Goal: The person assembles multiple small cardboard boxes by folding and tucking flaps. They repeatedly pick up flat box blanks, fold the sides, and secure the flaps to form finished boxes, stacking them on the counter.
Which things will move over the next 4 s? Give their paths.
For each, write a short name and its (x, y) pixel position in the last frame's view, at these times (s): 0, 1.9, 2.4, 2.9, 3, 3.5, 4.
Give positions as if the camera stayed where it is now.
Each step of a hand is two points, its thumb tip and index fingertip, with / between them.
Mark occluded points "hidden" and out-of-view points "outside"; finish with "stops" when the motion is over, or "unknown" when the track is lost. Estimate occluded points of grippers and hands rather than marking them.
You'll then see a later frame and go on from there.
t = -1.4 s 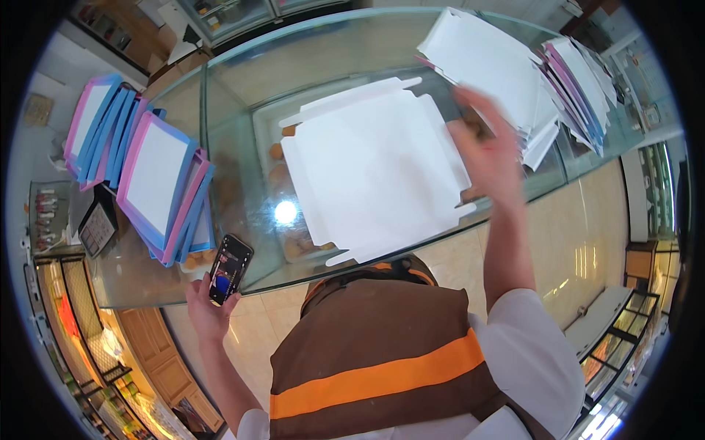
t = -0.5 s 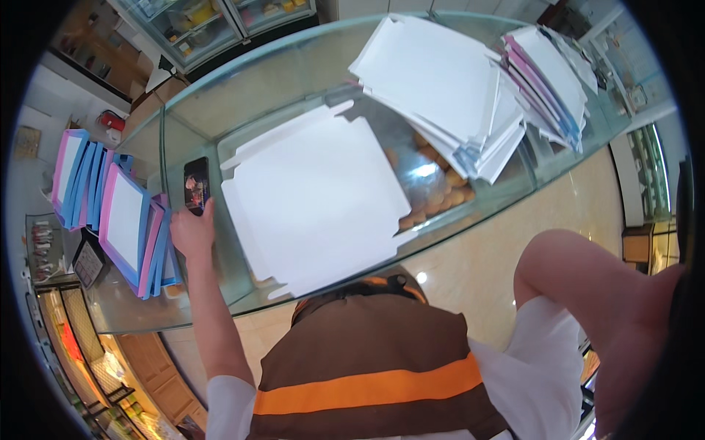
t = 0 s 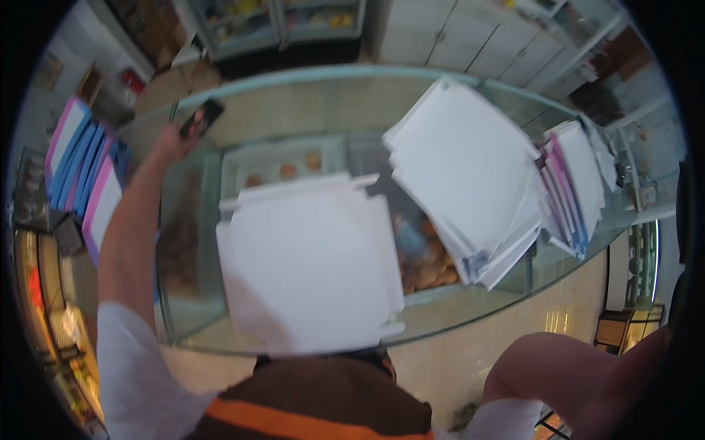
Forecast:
pink and blue cardboard box with white inside: (311, 264) (311, 264) (311, 264) (311, 264) (311, 264) (306, 260) (405, 195)
right hand: (622, 343)/(651, 317) (610, 381)/(647, 352) unknown

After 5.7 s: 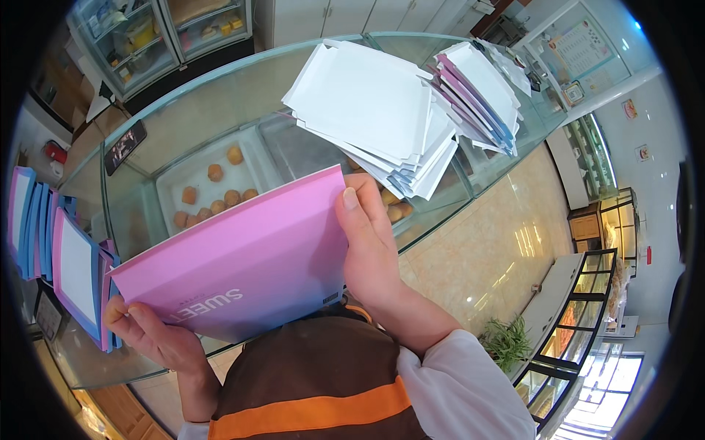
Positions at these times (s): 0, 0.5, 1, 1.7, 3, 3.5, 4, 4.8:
pink and blue cardboard box with white inside: (242, 269) (240, 275) (256, 288) (222, 295) (228, 221) (230, 210) (264, 226) (250, 274)
left hand: (125, 308)/(126, 297) (137, 297)/(144, 288) (150, 312)/(165, 284) (124, 344)/(134, 327) (276, 275)/(275, 275) (294, 270)/(285, 269) (173, 298)/(191, 274) (162, 293)/(166, 299)
right hand: (342, 190)/(332, 194) (340, 204)/(341, 222) (371, 218)/(355, 220) (362, 227)/(341, 234) (310, 249)/(276, 243) (303, 264)/(298, 255) (349, 152)/(322, 145) (326, 208)/(331, 222)

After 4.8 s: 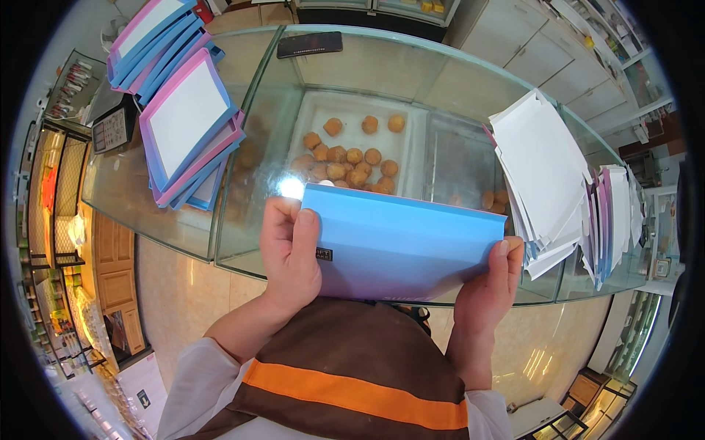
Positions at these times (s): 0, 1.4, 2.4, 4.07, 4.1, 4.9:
pink and blue cardboard box with white inside: (402, 251) (384, 227) (397, 200) (403, 205) (403, 205) (389, 211)
left hand: (307, 210)/(302, 216) (317, 268)/(317, 269) (411, 275)/(417, 261) (422, 279)/(424, 274) (421, 279)/(423, 275) (415, 274)/(421, 263)
right hand: (502, 245)/(495, 257) (427, 294)/(419, 287) (442, 275)/(427, 240) (438, 281)/(443, 273) (438, 281)/(443, 274) (436, 281)/(434, 273)

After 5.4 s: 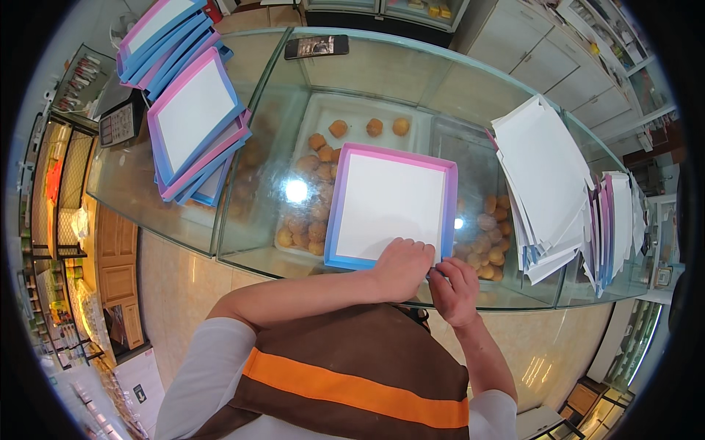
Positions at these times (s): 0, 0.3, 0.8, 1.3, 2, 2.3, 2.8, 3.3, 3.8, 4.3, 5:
pink and blue cardboard box with white inside: (392, 208) (399, 201) (409, 196) (410, 197) (410, 198) (413, 198) (415, 187) (188, 130) stops
left hand: (413, 271)/(420, 265) (413, 270)/(420, 266) (420, 271)/(421, 268) (418, 274)/(419, 273) (413, 274)/(413, 270) (352, 217)/(347, 203) (328, 201)/(324, 186) (144, 185)/(147, 179) (130, 198)/(133, 193) (349, 248)/(340, 252) (405, 342)/(395, 343)
right hand: (436, 277)/(435, 271) (433, 277)/(432, 270) (436, 277)/(436, 268) (446, 280)/(443, 268) (438, 280)/(440, 274) (441, 279)/(441, 275) (439, 282)/(448, 268) (454, 274)/(469, 257) (457, 274)/(467, 258) (461, 270)/(472, 260) (445, 336)/(453, 333)

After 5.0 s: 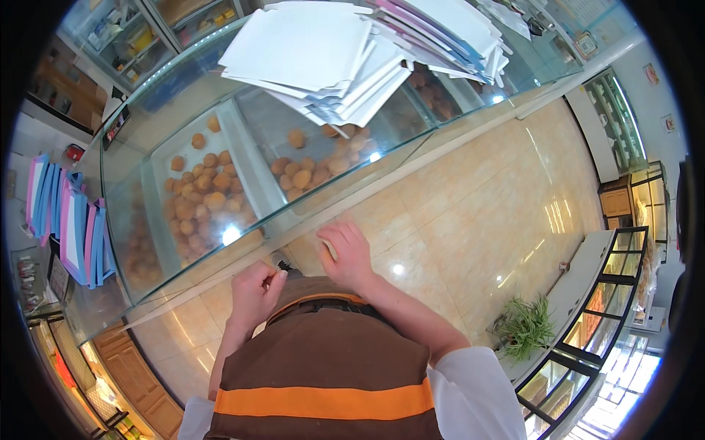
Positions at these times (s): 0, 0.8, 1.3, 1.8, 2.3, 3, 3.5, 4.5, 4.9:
white ribbon spool: hidden (520, 8) (520, 8) (523, 6) (509, 7) outside outside (138, 126) (133, 123)
left hand: (283, 273)/(275, 279) (487, 173)/(479, 173) (529, 111)/(524, 110) (525, 95)/(525, 97) (522, 123)/(525, 128) (475, 199)/(477, 206) (412, 254)/(415, 257) (252, 335)/(259, 337) (220, 329)/(227, 333)
right hand: (324, 241)/(322, 233) (491, 208)/(492, 203) (547, 110)/(547, 108) (523, 16)/(523, 12) (511, 13)/(511, 8) outside outside (155, 128)/(150, 117) (138, 114)/(125, 103)

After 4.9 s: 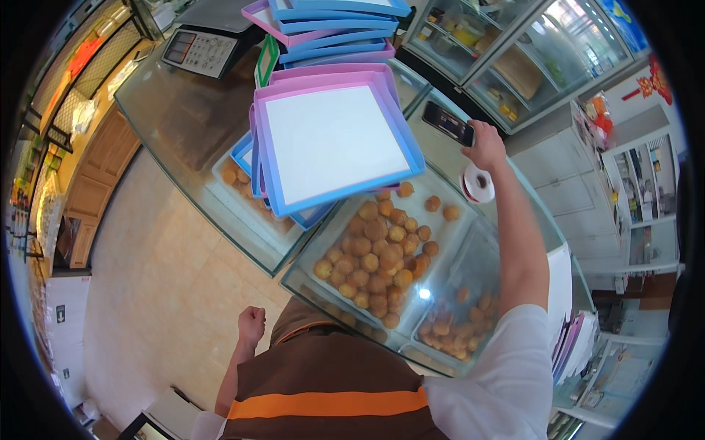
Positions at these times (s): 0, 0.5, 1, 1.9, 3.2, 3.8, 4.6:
black smartphone: (449, 124) (432, 126) (477, 198) (473, 200) (472, 192) (434, 133) (430, 137)
white ribbon spool: (479, 183) (479, 183) (479, 183) (479, 183) (476, 158) (439, 104) hidden
left hand: (262, 308)/(262, 316) (263, 309)/(264, 317) (272, 312)/(271, 319) (305, 328)/(292, 340) (492, 172)/(469, 173) (464, 114)/(438, 125) (503, 131)/(478, 127)
right hand: (466, 150)/(472, 123) (448, 151)/(452, 123) (484, 219)/(496, 189) (482, 216)/(492, 186) (475, 210)/(491, 182) (441, 147)/(453, 122) (439, 152)/(452, 124)

